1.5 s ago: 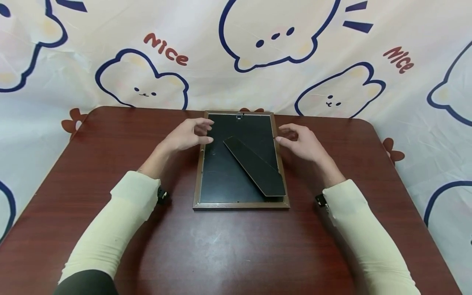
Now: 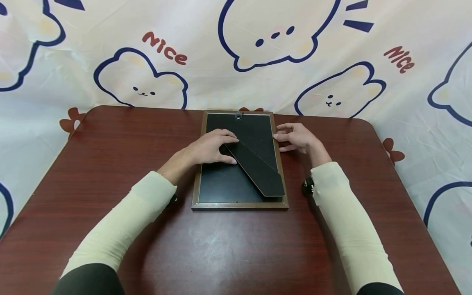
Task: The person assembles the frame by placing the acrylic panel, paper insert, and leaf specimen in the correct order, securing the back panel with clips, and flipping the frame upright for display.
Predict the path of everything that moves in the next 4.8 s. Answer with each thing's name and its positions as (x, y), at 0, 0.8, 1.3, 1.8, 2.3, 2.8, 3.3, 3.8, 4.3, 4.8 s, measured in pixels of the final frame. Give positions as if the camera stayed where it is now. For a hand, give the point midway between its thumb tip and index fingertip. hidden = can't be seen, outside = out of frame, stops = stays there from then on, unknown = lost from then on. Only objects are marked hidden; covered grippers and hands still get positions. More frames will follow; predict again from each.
black hinged picture frame stand: (255, 167) (256, 163) (254, 146) (251, 129) (239, 108) (230, 99) stops
left hand: (232, 152) (231, 149) (230, 144) (228, 140) (225, 134) (220, 132) stops

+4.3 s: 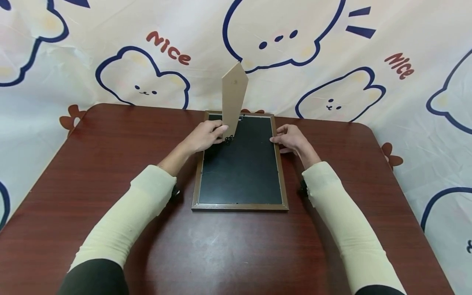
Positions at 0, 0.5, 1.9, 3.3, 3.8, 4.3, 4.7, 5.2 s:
right hand: (269, 135) (269, 135) (274, 149) (274, 161) stops

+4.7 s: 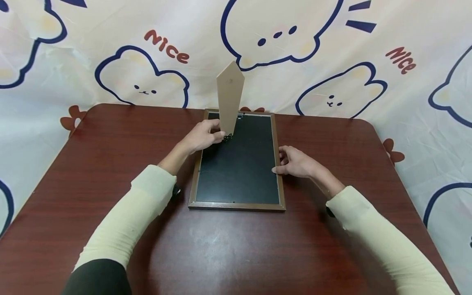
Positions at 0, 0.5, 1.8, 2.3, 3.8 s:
right hand: (271, 159) (271, 159) (236, 170) (228, 180) (226, 184)

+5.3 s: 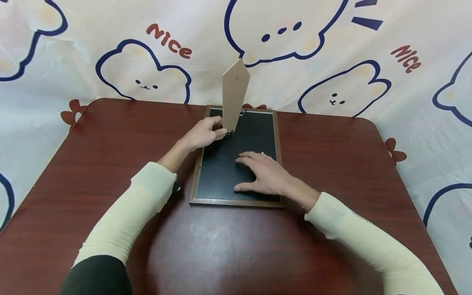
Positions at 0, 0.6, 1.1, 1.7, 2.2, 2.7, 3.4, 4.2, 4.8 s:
black hinged picture frame stand: (235, 95) (244, 107) (250, 120) (256, 145) (256, 163) stops
left hand: (222, 130) (224, 133) (225, 136) (227, 140) (226, 144) (226, 144) (220, 138) (194, 121) (199, 118)
right hand: (231, 173) (272, 132) stops

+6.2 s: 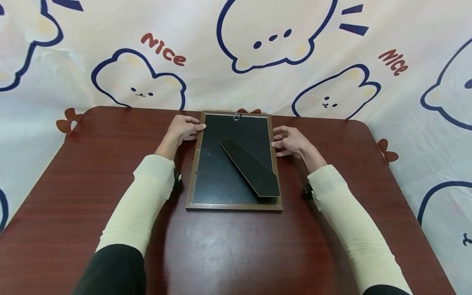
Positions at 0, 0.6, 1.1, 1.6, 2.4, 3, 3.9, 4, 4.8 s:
left hand: (198, 124) (198, 124) (198, 124) (199, 124) (198, 125) (198, 133) (193, 147) (193, 148) (194, 152)

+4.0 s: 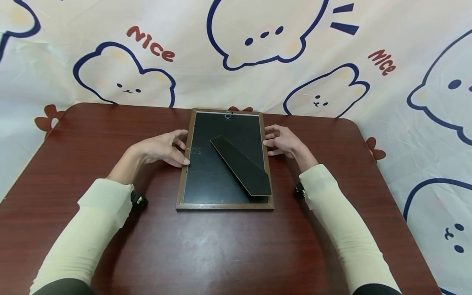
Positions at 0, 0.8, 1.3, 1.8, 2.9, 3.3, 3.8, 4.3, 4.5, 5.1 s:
left hand: (183, 147) (184, 151) (185, 150) (186, 151) (188, 146) (197, 132) (214, 125) (223, 127) (224, 125) (228, 123)

